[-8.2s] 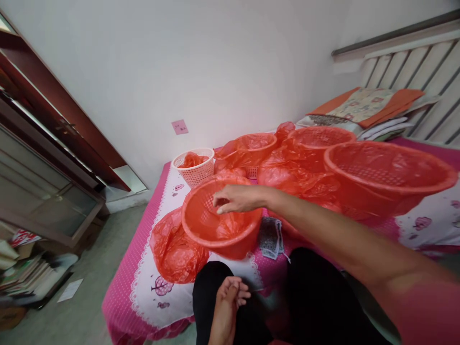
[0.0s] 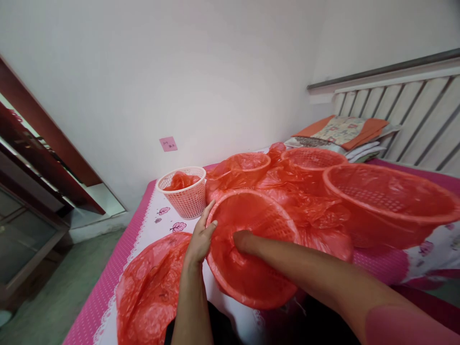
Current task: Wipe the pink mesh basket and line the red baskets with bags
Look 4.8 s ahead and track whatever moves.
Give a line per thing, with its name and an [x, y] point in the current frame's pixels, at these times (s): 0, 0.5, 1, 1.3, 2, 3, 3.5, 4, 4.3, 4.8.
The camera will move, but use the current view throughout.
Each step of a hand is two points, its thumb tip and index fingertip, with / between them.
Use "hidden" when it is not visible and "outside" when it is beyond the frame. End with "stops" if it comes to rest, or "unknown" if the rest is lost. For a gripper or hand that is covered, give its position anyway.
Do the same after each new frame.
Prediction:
pink mesh basket lined with a red plastic bag: [253, 249] [252, 248] [253, 251] [246, 249] [243, 244] [232, 235] [225, 230] [224, 228] [214, 226] [240, 245]
left hand: [219, 220]/[217, 201] [216, 222]/[214, 200] [220, 221]/[216, 204] [202, 212]/[200, 203] [206, 228]/[207, 208] [195, 217]/[186, 208] [240, 244]/[236, 223] [240, 252]/[241, 249] [229, 234]/[229, 242] [219, 226]/[214, 243]

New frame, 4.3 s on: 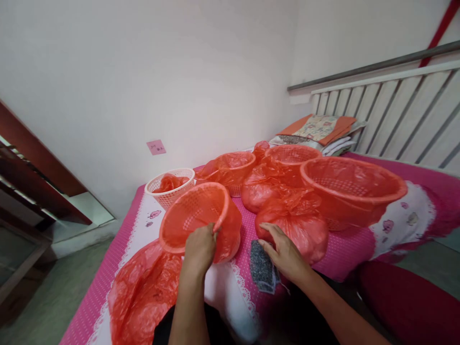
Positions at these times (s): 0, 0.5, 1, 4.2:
pink mesh basket lined with a red plastic bag: [203, 222] [226, 237] stops
left hand: [217, 229]/[217, 237] [206, 222]/[202, 238] [209, 222]/[207, 236] unknown
right hand: [261, 238]/[258, 226] [249, 234]/[245, 241] [229, 238]/[234, 246] [249, 229]/[250, 228]

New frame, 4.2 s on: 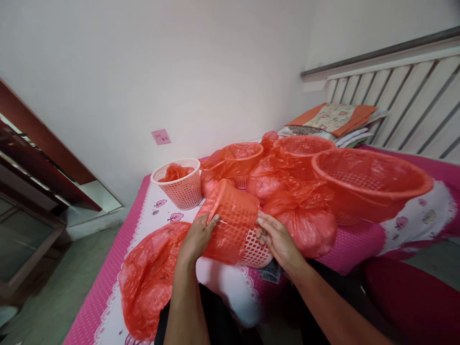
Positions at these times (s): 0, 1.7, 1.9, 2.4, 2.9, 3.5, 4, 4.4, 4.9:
pink mesh basket lined with a red plastic bag: [234, 226] [235, 224] [237, 222] [237, 221] [235, 231] [235, 238] [228, 224] [223, 219] [221, 219]
right hand: [256, 220]/[256, 219] [262, 219]/[267, 228] [270, 208]/[268, 211] [243, 183]/[228, 178] [222, 192]/[219, 195] [209, 205]/[199, 204] [243, 201]/[239, 215] [228, 210]/[233, 215] [230, 208]/[237, 213]

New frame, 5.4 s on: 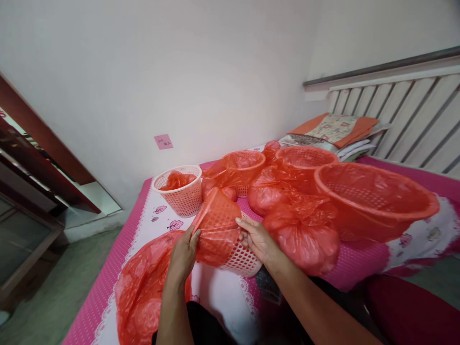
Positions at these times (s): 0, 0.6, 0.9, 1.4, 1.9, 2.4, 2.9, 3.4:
pink mesh basket lined with a red plastic bag: [224, 234] [225, 233] [227, 233] [228, 232] [228, 230] [228, 233] [236, 236] [237, 236]
left hand: [200, 229]/[201, 236] [200, 229]/[202, 238] [200, 229]/[202, 237] [201, 229]/[201, 239] [201, 229]/[202, 239] [202, 229]/[203, 239] [220, 232]/[219, 244] [223, 236]/[221, 248]
right hand: [235, 220]/[238, 223] [238, 222]/[237, 227] [234, 232]/[241, 236] [231, 243]/[237, 247] [223, 254]/[232, 255] [239, 255]/[246, 262] [259, 207]/[254, 204] [255, 204]/[253, 199]

